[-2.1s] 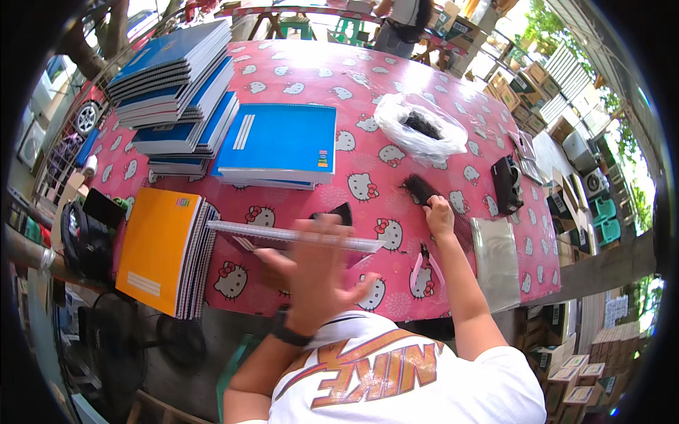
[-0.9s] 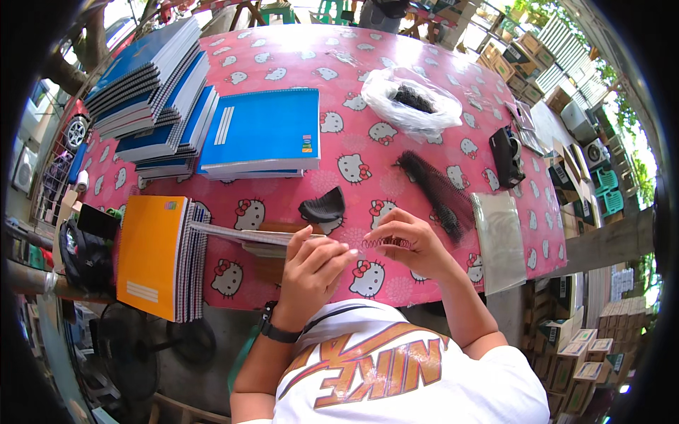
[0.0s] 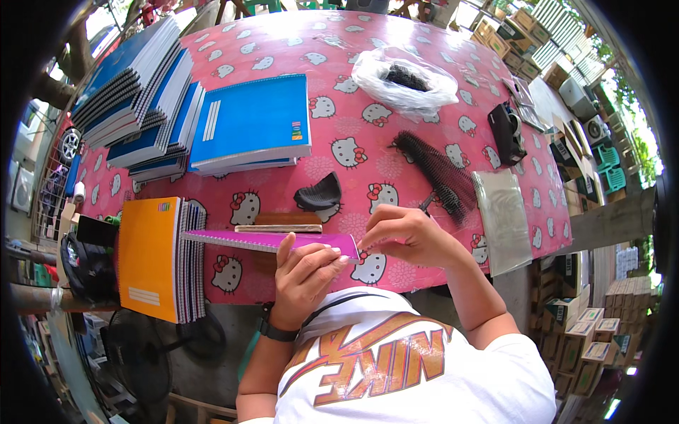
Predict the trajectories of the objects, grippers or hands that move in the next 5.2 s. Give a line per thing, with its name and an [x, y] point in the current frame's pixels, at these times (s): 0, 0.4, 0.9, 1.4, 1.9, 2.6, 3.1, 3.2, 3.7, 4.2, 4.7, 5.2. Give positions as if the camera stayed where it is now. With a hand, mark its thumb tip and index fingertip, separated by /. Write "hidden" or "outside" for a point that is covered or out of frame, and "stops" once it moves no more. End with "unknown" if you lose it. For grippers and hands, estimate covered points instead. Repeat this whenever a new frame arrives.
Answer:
purple notebook: [272, 243] [269, 236] [264, 230] [268, 233] [270, 230] [264, 231] [259, 233] [259, 236] [282, 231] [279, 234] [277, 234] [284, 233]
black spiral binding coil: [387, 251] [383, 246] [383, 230] [407, 252] [402, 240] [408, 225] [403, 228] [402, 244] [398, 229] [376, 223] [359, 227] [332, 224]
black rubber pad: [319, 194] [319, 194] [319, 194] [321, 193] [347, 202] [376, 193] [375, 204] [363, 216] [346, 199] [326, 191] [309, 189] [300, 198]
left hand: [339, 265]/[344, 263] [342, 252]/[345, 249] [349, 236]/[349, 228] [364, 243]/[360, 235] [363, 240]/[357, 231] [360, 231]/[351, 224] [341, 234]/[322, 226] [331, 235]/[316, 229] [323, 233]/[303, 222] [299, 232]/[276, 210] [302, 234]/[254, 194] [231, 228]/[208, 206]
right hand: [374, 254]/[363, 248] [378, 251]/[365, 242] [375, 233]/[361, 211] [326, 204]/[337, 172] [342, 215]/[343, 192] [377, 205]/[364, 188] [408, 197]/[364, 202] [382, 229]/[356, 215] [355, 212]/[345, 197] [324, 206]/[326, 180] [307, 202]/[313, 178] [305, 207]/[296, 193]

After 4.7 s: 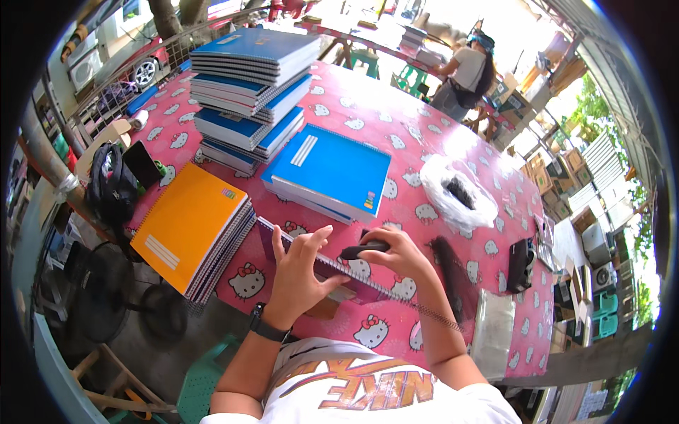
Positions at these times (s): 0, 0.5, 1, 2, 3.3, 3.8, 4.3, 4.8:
purple notebook: [327, 271] [324, 274] [340, 277] [345, 275] [373, 308] [370, 307] [385, 257] [192, 228]
black spiral binding coil: [390, 295] [371, 284] [374, 281] [370, 279] hidden hidden hidden hidden
black rubber pad: [364, 249] [358, 253] [360, 252] [346, 235] hidden hidden hidden [366, 266]
left hand: [345, 281]/[330, 231] [288, 246]/[277, 218] [303, 247]/[293, 224] [299, 237]/[294, 215] [373, 278]/[372, 267] [375, 275]/[367, 267] [307, 248]/[300, 220] [169, 209]/[154, 198]
right hand: [359, 258]/[366, 242] [362, 262]/[351, 247] [359, 262]/[357, 247] [348, 242]/[336, 231] [373, 277]/[385, 266] [371, 272]/[384, 268] [535, 256]/[504, 225] [400, 267]/[399, 253]

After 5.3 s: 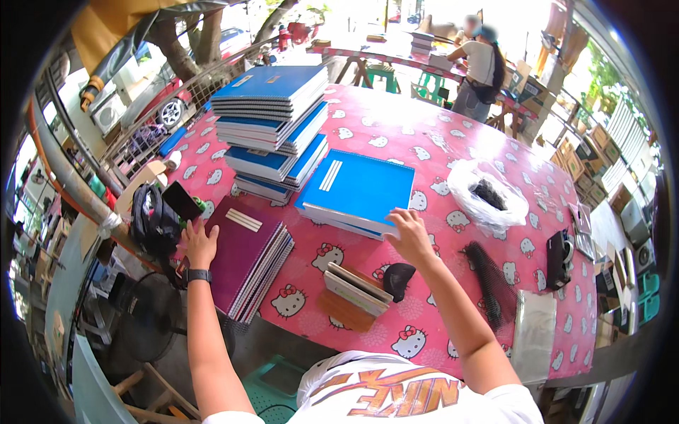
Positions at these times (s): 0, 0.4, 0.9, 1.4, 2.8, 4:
light blue notebook: [360, 188] [358, 190] [362, 192] [357, 272] [367, 193] [367, 193]
left hand: [220, 227]/[205, 214] [323, 239]/[316, 226] [296, 252]/[304, 245] [315, 267]/[320, 251] [242, 317]/[216, 312] [253, 272]/[242, 247]
right hand: [389, 233]/[390, 221] [391, 230]/[393, 224] [403, 230]/[399, 228] [419, 303]/[419, 290] [350, 337]/[346, 324] [391, 328]/[386, 325]

